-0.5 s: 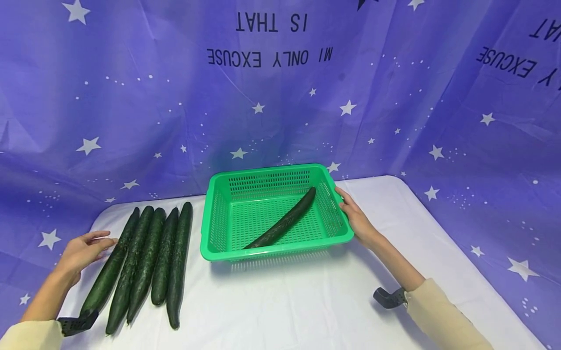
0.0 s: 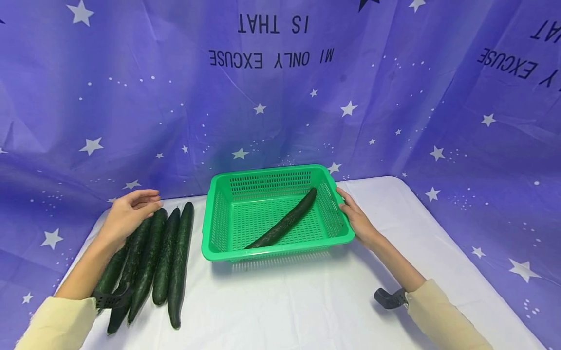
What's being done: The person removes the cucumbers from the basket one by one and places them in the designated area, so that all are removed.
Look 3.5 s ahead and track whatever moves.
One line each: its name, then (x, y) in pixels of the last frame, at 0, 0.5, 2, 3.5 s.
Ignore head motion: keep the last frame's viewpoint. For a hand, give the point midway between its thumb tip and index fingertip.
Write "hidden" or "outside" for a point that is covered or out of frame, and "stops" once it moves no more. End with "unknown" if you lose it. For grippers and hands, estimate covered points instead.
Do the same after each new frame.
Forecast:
long curved dark green cucumber: (286, 224) (286, 224) (286, 223) (269, 188)
left hand: (157, 198) (236, 178) (295, 210) (279, 169)

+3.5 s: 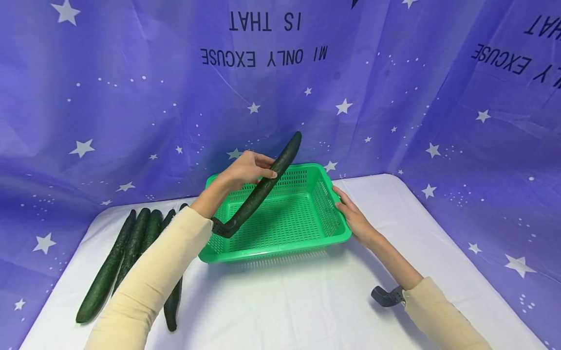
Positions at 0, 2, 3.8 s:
long curved dark green cucumber: (264, 188) (87, 257) (89, 270)
left hand: (275, 169) (98, 233) (88, 247)

